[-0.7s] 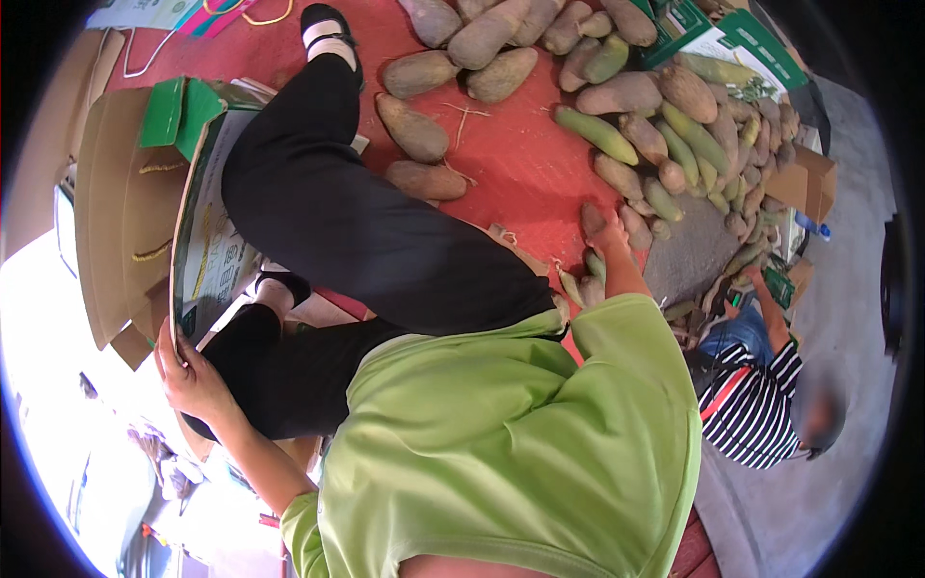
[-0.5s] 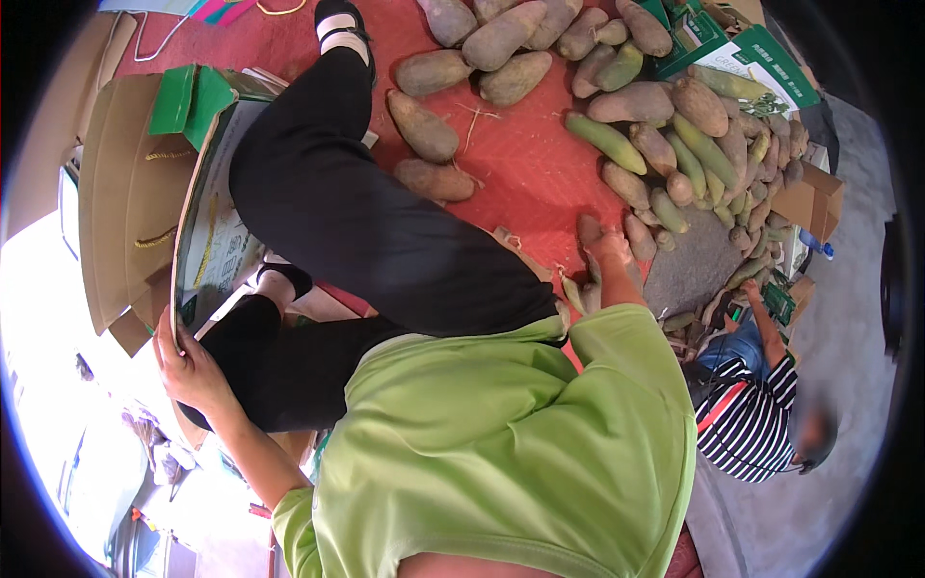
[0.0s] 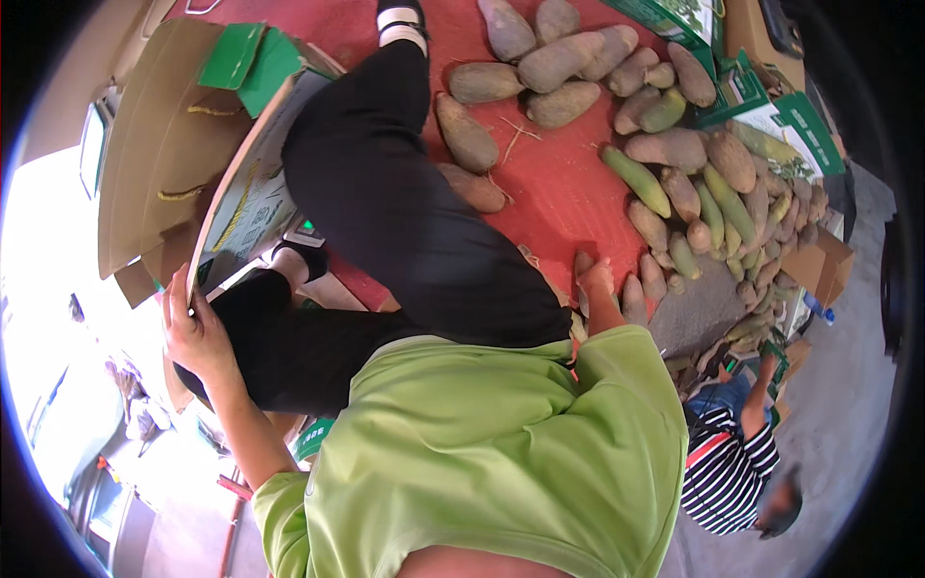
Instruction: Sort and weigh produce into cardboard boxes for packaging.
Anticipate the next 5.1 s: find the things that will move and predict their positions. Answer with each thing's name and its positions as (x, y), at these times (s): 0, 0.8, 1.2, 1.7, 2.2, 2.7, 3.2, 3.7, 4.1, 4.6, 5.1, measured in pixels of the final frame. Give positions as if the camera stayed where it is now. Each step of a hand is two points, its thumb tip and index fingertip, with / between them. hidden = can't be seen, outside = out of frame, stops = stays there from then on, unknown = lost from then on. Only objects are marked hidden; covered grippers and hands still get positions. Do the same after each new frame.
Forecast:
stubby brown cucumber: (582, 270) (553, 163) outside (201, 163) hidden hidden hidden hidden hidden hidden hidden
left hand: (192, 287)/(182, 266) (199, 282)/(191, 259) (201, 278)/(193, 257) (203, 278)/(196, 255) (200, 278)/(194, 258) (192, 282)/(186, 254) (186, 271)/(178, 256) (179, 276)/(170, 265) (201, 252)/(193, 239) (186, 271)/(178, 256) (188, 274)/(179, 259)
right hand: (580, 276)/(603, 262) (554, 166)/(571, 133) unknown

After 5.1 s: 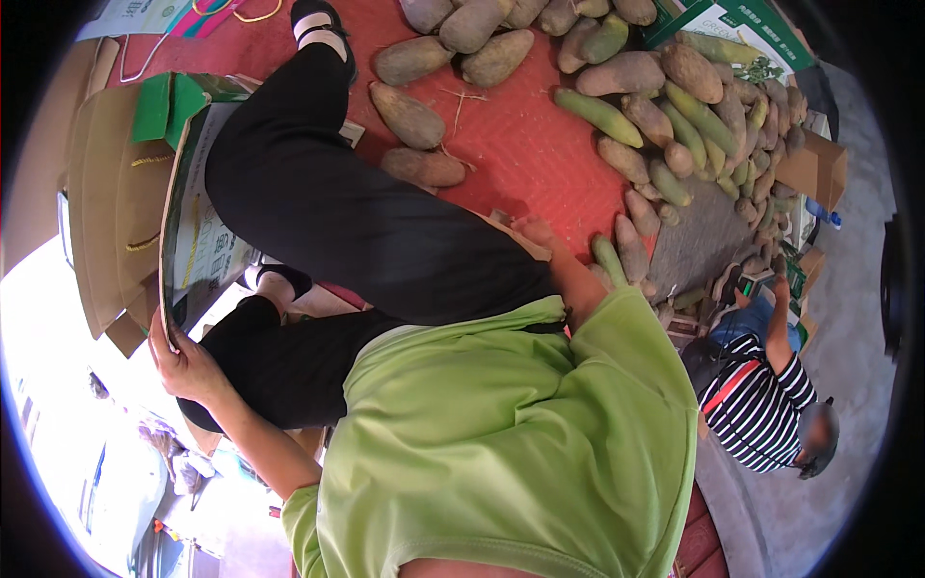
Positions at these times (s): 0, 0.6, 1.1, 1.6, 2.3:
small olive-green cucumber with stem: hidden (548, 204) (479, 59) (74, 229) hidden
right hand: (510, 224)/(511, 227) (572, 165)/(573, 168) (533, 40)/(527, 40) unknown

